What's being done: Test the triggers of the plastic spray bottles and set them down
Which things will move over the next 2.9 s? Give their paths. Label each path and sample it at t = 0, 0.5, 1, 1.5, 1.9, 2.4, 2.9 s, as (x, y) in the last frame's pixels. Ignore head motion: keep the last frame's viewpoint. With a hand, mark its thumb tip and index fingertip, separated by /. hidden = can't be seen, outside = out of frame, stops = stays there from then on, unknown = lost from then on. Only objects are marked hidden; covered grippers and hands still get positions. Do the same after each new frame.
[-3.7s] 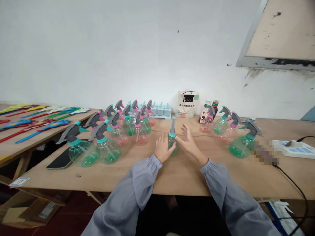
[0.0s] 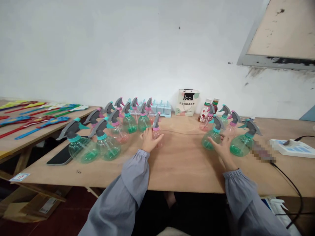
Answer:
green spray bottle with teal collar: (212, 137) (214, 134) (216, 131) stops
pink spray bottle with pink collar: (157, 136) (157, 136) (158, 135) (173, 142) (178, 145) (176, 143) (172, 142)
green spray bottle with pink collar: (144, 121) (144, 121) (144, 121) (144, 121) (145, 120) (151, 137) (151, 137)
left hand: (161, 135)/(155, 132) (161, 135)/(155, 132) (163, 136)/(157, 131) (176, 150)/(173, 136) (148, 119)/(138, 111) (156, 136)/(147, 129) (156, 138)/(149, 127)

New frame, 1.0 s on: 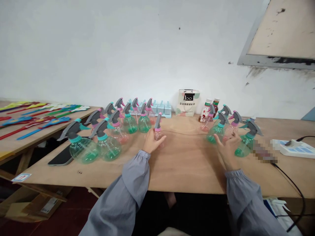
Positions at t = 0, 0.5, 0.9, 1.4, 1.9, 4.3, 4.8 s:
pink spray bottle with pink collar: (158, 136) (173, 142) (178, 145) (177, 144) (172, 143) (180, 145) (204, 145)
green spray bottle with pink collar: (144, 121) (144, 121) (145, 121) (151, 137) stops
left hand: (164, 137)/(158, 131) (176, 151)/(173, 136) (148, 119)/(138, 111) (156, 136)/(147, 129) stops
right hand: (213, 135)/(229, 130) (168, 132)/(173, 123) (177, 129)/(176, 124) (179, 126)/(175, 119) (172, 126)/(169, 120) (179, 127)/(177, 126) unknown

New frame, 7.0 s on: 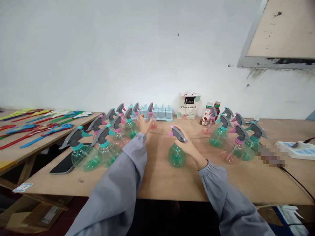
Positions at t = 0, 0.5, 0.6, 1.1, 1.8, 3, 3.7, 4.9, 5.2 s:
green spray bottle with pink collar: (177, 152) (178, 152) (177, 153) (178, 155) (176, 155) (181, 148) (190, 140) (196, 123) (196, 123)
pink spray bottle with pink collar: (151, 119) (153, 123) (153, 129) (152, 145) (151, 146) (151, 146) (147, 147) stops
left hand: (152, 120)/(146, 115) (158, 124)/(152, 120) (157, 129)/(151, 124) (158, 143)/(152, 137) stops
right hand: (175, 141)/(171, 127) (173, 140)/(169, 135) (174, 138)/(171, 132) (181, 137)/(179, 133) (181, 137)/(178, 133) (184, 132)/(182, 127) (187, 130)/(191, 128) (191, 126)/(201, 123) (191, 126)/(201, 124)

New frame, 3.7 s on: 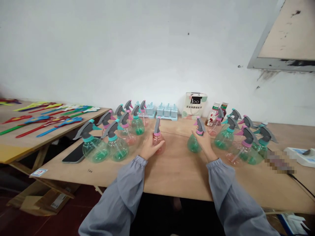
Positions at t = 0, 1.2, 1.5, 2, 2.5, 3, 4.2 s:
green spray bottle with pink collar: (195, 140) (201, 124) stops
pink spray bottle with pink collar: (158, 142) (158, 141) (158, 141) (166, 142) (172, 147) (172, 149) (180, 152)
green spray bottle with teal collar: (117, 147) (117, 147) (117, 147) (117, 147) (117, 147) (124, 148) hidden
left hand: (163, 141)/(157, 135) (162, 141)/(157, 134) (162, 141)/(157, 134) (168, 145)/(165, 132) (128, 136)/(112, 131) (125, 146)/(117, 140) unknown
right hand: (192, 130)/(196, 128) (196, 126)/(207, 124) (196, 127)/(206, 124) (183, 135)/(187, 127) (166, 139)/(169, 123) (168, 138)/(164, 124) (183, 135)/(179, 127)

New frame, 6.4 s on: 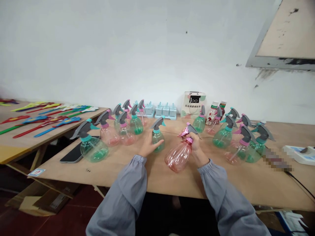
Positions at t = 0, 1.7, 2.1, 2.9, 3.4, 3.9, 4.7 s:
pink spray bottle with pink collar: (180, 154) (205, 138) (207, 134) (207, 133) stops
green spray bottle with teal collar: (157, 139) (158, 139) (158, 139) (158, 139) (171, 146) (180, 148) (180, 151)
left hand: (163, 140)/(158, 127) (163, 140)/(158, 126) (163, 140)/(158, 127) (163, 140)/(158, 127) (174, 150)/(173, 134) (129, 126)/(115, 122) unknown
right hand: (185, 136)/(183, 133) (197, 137)/(206, 130) (200, 135)/(212, 130) (201, 134)/(213, 128) (173, 142)/(181, 129) (180, 133)/(181, 125) (185, 132)/(183, 130)

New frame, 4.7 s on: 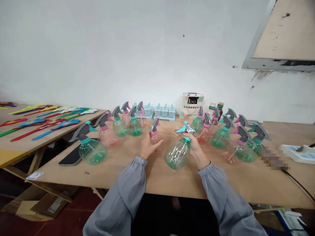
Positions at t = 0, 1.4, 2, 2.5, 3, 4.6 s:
green spray bottle with teal collar: (179, 152) (177, 154) (179, 152) (209, 149) (209, 145) (211, 146)
pink spray bottle with pink collar: hidden (156, 139) (156, 139) (156, 139) (155, 139) (174, 151)
right hand: (183, 133)/(181, 130) (181, 137)/(179, 132) (182, 132)/(182, 126) (210, 131)/(211, 134) (209, 131)/(228, 124) (174, 129)/(171, 129)

